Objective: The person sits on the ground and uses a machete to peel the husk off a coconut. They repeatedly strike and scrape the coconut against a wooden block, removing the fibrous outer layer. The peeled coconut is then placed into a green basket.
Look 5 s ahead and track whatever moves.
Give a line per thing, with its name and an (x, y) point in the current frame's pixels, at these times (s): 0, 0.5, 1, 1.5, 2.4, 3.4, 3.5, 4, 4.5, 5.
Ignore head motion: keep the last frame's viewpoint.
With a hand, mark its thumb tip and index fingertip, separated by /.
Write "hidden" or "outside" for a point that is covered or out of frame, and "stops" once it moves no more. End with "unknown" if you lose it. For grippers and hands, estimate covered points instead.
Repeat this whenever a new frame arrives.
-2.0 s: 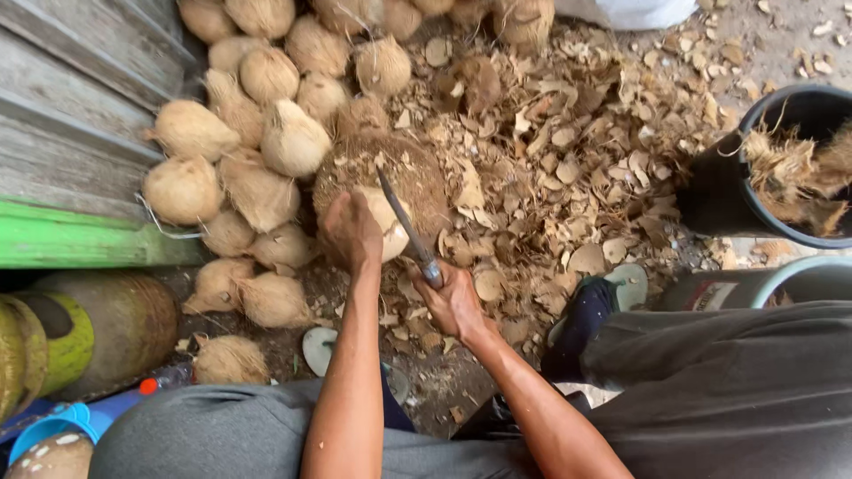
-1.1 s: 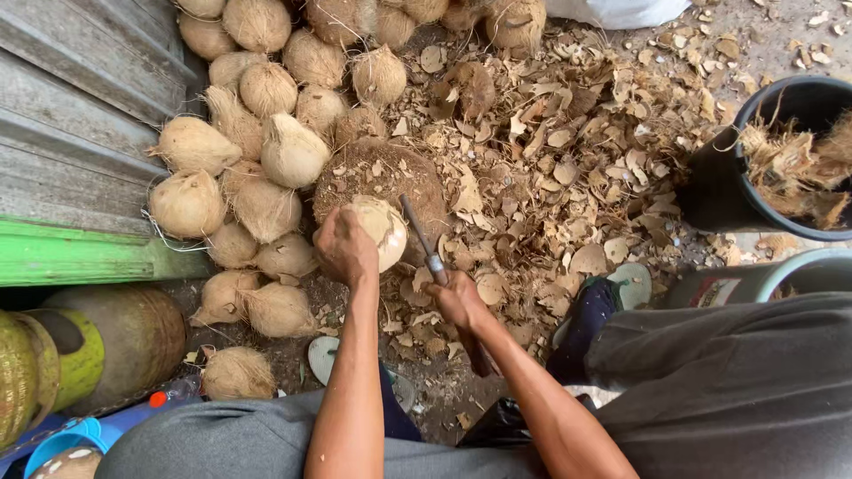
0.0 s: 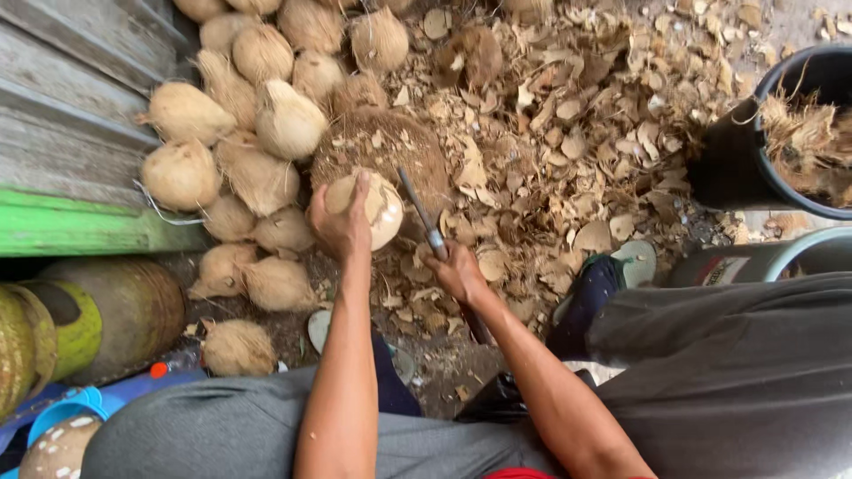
partly shelled pale coconut: (363, 212) (370, 222) (366, 221) (357, 228) (372, 210) (377, 201) (380, 205) (382, 202) (381, 202) (374, 200)
machete with wooden handle: (438, 245) (442, 234) (435, 238) (445, 243) (442, 238) (447, 220) (455, 217) (455, 223) (448, 237) (452, 226)
left hand: (361, 185)/(332, 191) (358, 191)/(337, 200) (357, 190)/(335, 194) (350, 199)/(328, 206) (349, 171)/(357, 180) (354, 171)/(358, 182) (357, 167)/(358, 183) (362, 168)/(360, 183) (358, 160)/(360, 176) (375, 167)/(352, 161)
right hand: (430, 265)/(436, 265) (436, 244)/(430, 259) (426, 250)/(425, 255) (431, 262)/(436, 267) (426, 251)/(438, 270) (435, 245)/(448, 265) (439, 238)/(446, 255) (435, 233)/(442, 246) (432, 252)/(441, 263) (442, 242)/(447, 252)

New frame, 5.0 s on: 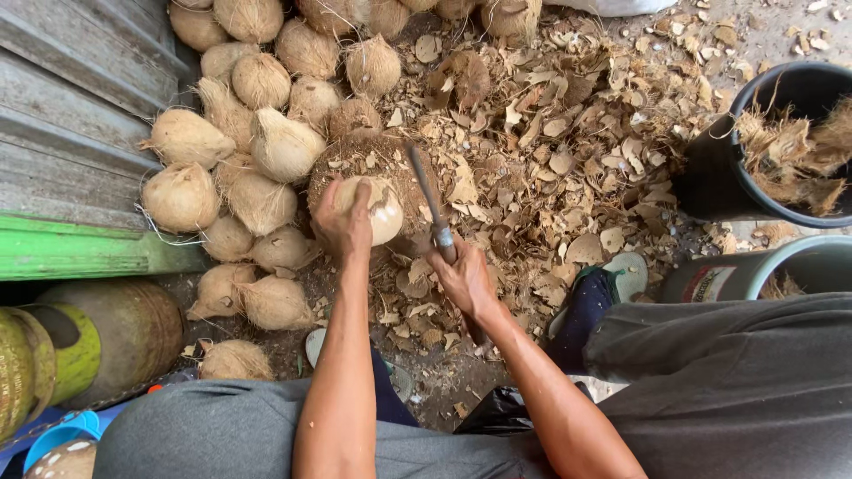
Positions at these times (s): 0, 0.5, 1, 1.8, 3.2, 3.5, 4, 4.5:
machete with wooden handle: (442, 236) (447, 226) (425, 243) (444, 238) (433, 253) (427, 249) (441, 253) (438, 260)
left hand: (364, 179)/(342, 174) (359, 183)/(344, 179) (353, 174)/(343, 176) (354, 188)/(335, 190) (348, 190)/(340, 190) (350, 194)/(331, 197) (355, 192)/(324, 195) (358, 198)/(341, 203)
right hand: (432, 252)/(438, 261) (429, 258)/(425, 253) (416, 249)/(414, 264) (434, 255)/(440, 263) (419, 269)/(418, 274) (415, 262)/(423, 278) (427, 265)/(444, 283) (423, 274)/(428, 285)

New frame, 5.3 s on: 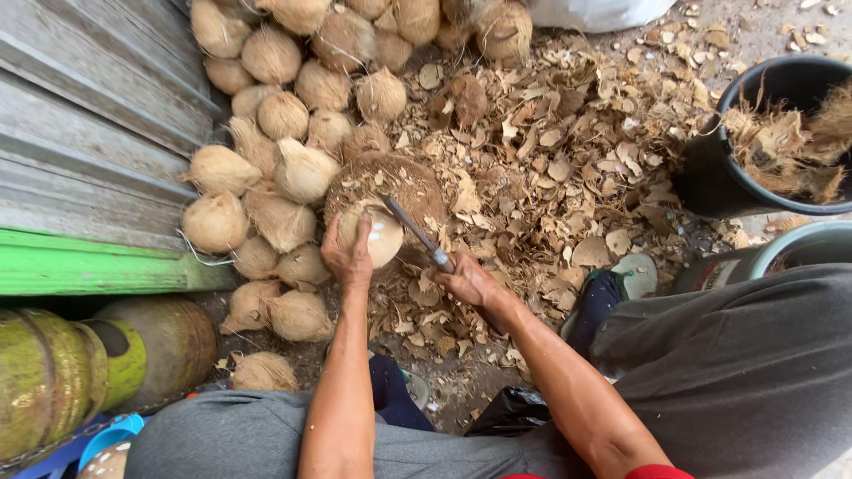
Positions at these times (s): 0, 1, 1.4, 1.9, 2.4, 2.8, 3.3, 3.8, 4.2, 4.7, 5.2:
machete with wooden handle: (439, 257) (434, 241) (424, 257) (418, 254) (440, 264) (435, 262) (437, 256) (433, 248) (425, 258) (428, 253) (430, 246)
left hand: (365, 219)/(342, 209) (353, 227)/(330, 216) (346, 226)/(330, 220) (340, 222)/(331, 235) (337, 228)/(324, 224) (343, 224)/(329, 231) (354, 213)/(342, 218) (349, 212)/(350, 219) (351, 208)/(353, 215) (357, 205)/(349, 213) (353, 201)/(348, 211)
right hand: (430, 277)/(440, 283) (415, 257)/(425, 274) (416, 278)/(422, 280) (411, 271)/(410, 277) (433, 281)/(440, 287) (426, 276)/(433, 262) (427, 275)/(437, 283) (421, 266)/(430, 280) (419, 269)/(431, 286) (417, 262)/(422, 277) (423, 268)/(428, 279)

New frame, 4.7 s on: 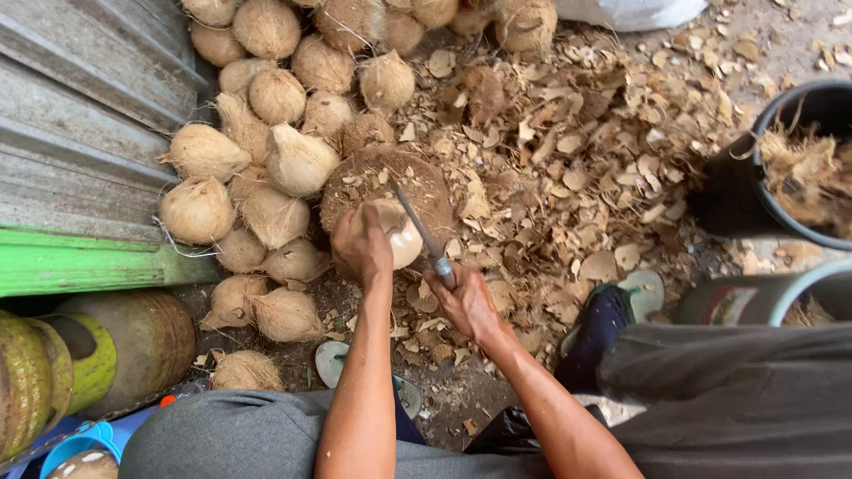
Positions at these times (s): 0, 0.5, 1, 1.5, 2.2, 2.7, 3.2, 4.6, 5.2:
partly shelled pale coconut: (386, 236) (382, 224) (380, 235) (379, 235) (378, 233) (375, 226) (379, 233) (382, 216) (375, 221)
machete with wooden handle: (441, 263) (442, 254) (433, 265) (449, 254) (438, 268) (446, 263) (440, 280) (437, 262) (449, 246)
left hand: (366, 207)/(355, 213) (361, 203)/(354, 211) (361, 202)/(352, 212) (360, 200)/(352, 209) (367, 201)/(349, 197) (367, 196)/(349, 201) (373, 198)/(351, 203) (346, 191)/(361, 201) (350, 187)/(360, 189)
right hand: (429, 273)/(433, 288) (433, 278)/(438, 289) (423, 277)/(431, 294) (437, 270)/(439, 281) (427, 282)/(423, 298) (434, 283)/(443, 296) (427, 293)/(436, 301) (438, 277)/(436, 290) (427, 261)/(431, 274)

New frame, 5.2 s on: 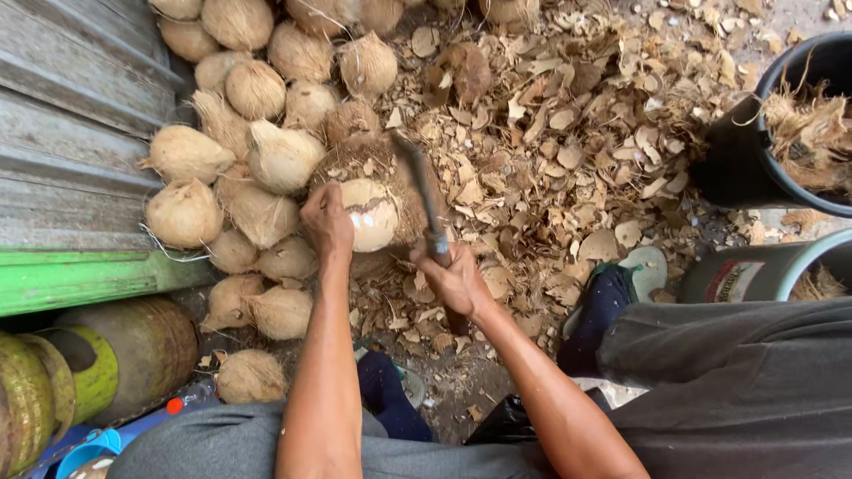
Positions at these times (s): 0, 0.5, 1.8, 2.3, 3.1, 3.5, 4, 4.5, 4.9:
partly shelled pale coconut: (362, 216) (365, 220) (359, 217) (363, 214) (357, 220) (356, 217) (363, 238) stops
machete with wooden handle: (438, 239) (437, 244) (432, 247) (423, 247) (425, 260) (464, 238) (499, 232) (459, 246) (441, 248)
left hand: (333, 183)/(345, 184) (334, 189)/(345, 193) (343, 191)/(334, 201) (355, 186)/(330, 190) (352, 189)/(326, 189) (359, 196)/(306, 195) (372, 240)/(340, 204) (353, 200)/(336, 198) (344, 194)/(338, 206)
right hand: (416, 256)/(421, 269) (415, 250)/(428, 273) (419, 268)/(424, 281) (412, 274)/(410, 280) (409, 281)/(407, 279) (453, 260)/(467, 267) (478, 245)/(491, 255) (447, 266)/(447, 258) (425, 267)/(438, 287)

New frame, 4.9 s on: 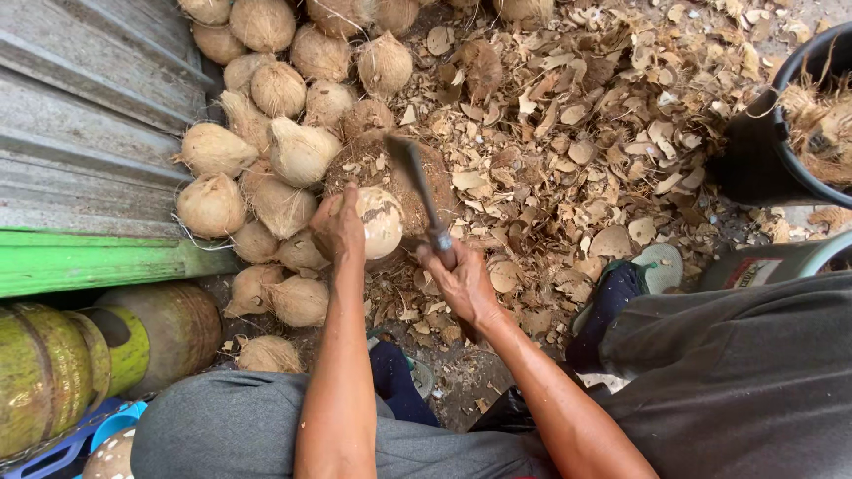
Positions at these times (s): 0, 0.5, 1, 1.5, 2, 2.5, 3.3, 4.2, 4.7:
machete with wooden handle: (438, 236) (432, 241) (434, 229) (435, 228) (437, 234) (419, 244) (439, 218) (433, 237) (418, 241)
right hand: (423, 253)/(435, 273) (413, 254)/(418, 272) (424, 247)/(432, 260) (418, 245)/(425, 263) (427, 250)/(430, 262) (412, 265)/(416, 274) (417, 243)/(423, 257) (425, 261)/(430, 269) (405, 256)/(424, 269)

